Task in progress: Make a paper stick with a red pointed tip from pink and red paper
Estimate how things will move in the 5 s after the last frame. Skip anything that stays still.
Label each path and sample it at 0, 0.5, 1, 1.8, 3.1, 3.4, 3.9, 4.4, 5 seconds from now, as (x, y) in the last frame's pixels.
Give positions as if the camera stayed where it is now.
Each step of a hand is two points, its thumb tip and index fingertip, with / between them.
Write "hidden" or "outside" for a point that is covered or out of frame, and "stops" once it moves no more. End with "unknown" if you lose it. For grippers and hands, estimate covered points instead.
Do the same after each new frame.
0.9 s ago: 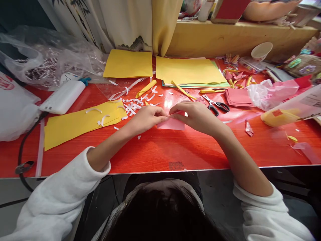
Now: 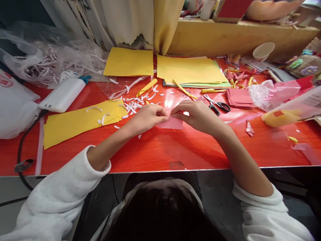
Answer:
pink paper square: (171, 123) (170, 121) (170, 121) (170, 119) (172, 112) (173, 109) (173, 109) (174, 105) (173, 104)
left hand: (171, 118)/(167, 120) (170, 118)/(167, 121) (170, 119)/(166, 122) (173, 118)/(170, 122) (175, 113)/(168, 116) (171, 110)/(166, 112) (171, 109)/(171, 111) (173, 105)/(169, 110) (173, 104)/(169, 109)
right hand: (177, 113)/(172, 116) (178, 113)/(174, 117) (176, 114)/(171, 116) (176, 112)/(172, 116) (176, 110)/(173, 112) (176, 104)/(174, 111) (174, 107)/(175, 112) (176, 104)/(173, 108) (175, 103)/(172, 108)

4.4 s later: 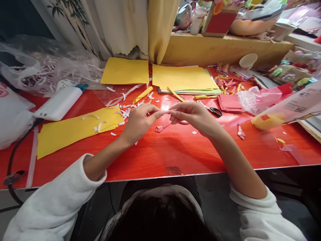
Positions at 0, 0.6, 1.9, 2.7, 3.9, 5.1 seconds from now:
pink paper square: (168, 112) (167, 111) (166, 117) (164, 113) (170, 120) (163, 121)
left hand: (167, 112)/(164, 116) (167, 111)/(164, 116) (166, 116)/(165, 119) (160, 110)/(159, 115) (163, 121)/(161, 120) (159, 109)/(162, 107)
right hand: (170, 112)/(167, 115) (169, 110)/(167, 115) (166, 116)/(167, 123) (169, 111)/(168, 115) (171, 111)/(176, 119) (162, 130)/(166, 97)

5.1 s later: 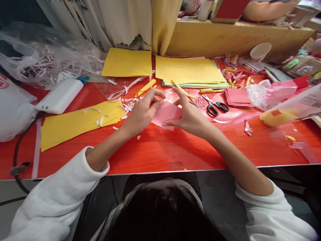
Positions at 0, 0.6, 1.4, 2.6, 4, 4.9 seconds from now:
pink paper square: (167, 115) (168, 113) (161, 105) (159, 115) (168, 119) (170, 121)
left hand: (162, 102)/(166, 100) (166, 105)/(165, 100) (156, 90)/(155, 96) (158, 96)/(156, 99) (168, 105)/(165, 111) (168, 108)/(166, 112)
right hand: (165, 124)/(170, 90) (164, 119)/(166, 97) (163, 122)/(162, 118) (154, 130)/(157, 121) (170, 104)/(172, 112) (168, 104)/(176, 115)

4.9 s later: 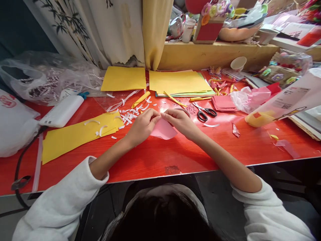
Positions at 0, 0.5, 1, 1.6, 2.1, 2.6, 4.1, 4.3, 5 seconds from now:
pink paper square: (164, 128) (164, 127) (164, 126) (163, 124) (163, 123) (162, 122) stops
right hand: (160, 113)/(169, 123) (162, 114)/(166, 122) (162, 115)/(168, 122) (163, 115)/(167, 121) (162, 114)/(167, 120) (161, 114)/(167, 121) (164, 115)/(163, 117) (164, 116)/(164, 118) (163, 117)/(163, 120)

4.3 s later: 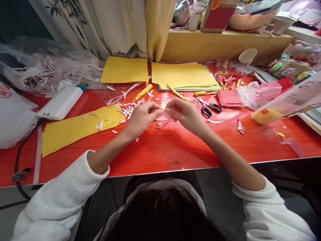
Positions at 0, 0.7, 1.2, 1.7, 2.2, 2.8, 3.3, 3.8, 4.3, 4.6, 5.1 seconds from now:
pink paper square: (165, 116) (163, 115) (163, 116) (163, 117) (163, 116) (162, 115) (163, 114) (163, 115) (163, 113) (163, 112) (163, 108)
left hand: (165, 110)/(163, 113) (163, 109)/(162, 115) (162, 111)/(161, 116) (163, 112)/(161, 117) (163, 111)/(159, 120) (163, 112)/(161, 118) (162, 112)/(162, 117) (162, 113)/(162, 118) (163, 113)/(162, 116) (163, 112)/(162, 114) (163, 109)/(160, 113)
right hand: (167, 110)/(167, 112) (166, 111)/(166, 114) (166, 112)/(165, 113) (167, 112)/(165, 114) (168, 112)/(165, 114) (168, 111)/(165, 113) (169, 111)/(164, 112) (168, 111)/(163, 113) (168, 111)/(164, 113) (167, 110)/(163, 112) (168, 110)/(162, 101)

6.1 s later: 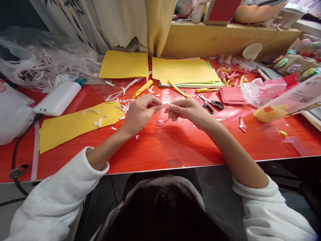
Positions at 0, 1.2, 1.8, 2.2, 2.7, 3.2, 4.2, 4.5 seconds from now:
pink paper square: (166, 106) (219, 77) (266, 155) (267, 153) (251, 147) (191, 85) (194, 92) (194, 94)
left hand: (163, 106)/(163, 107) (168, 109)/(167, 109) (217, 124)/(212, 118) (213, 114)/(213, 115) (184, 88)/(184, 89) (176, 102)/(176, 104) (190, 90)/(192, 92) (187, 89)/(192, 93)
right hand: (167, 105)/(168, 115) (231, 83)/(223, 85) (268, 163)/(269, 159) (266, 160)/(268, 157) (255, 153)/(250, 151) (198, 88)/(192, 96) (198, 93)/(196, 103) (198, 93)/(194, 101)

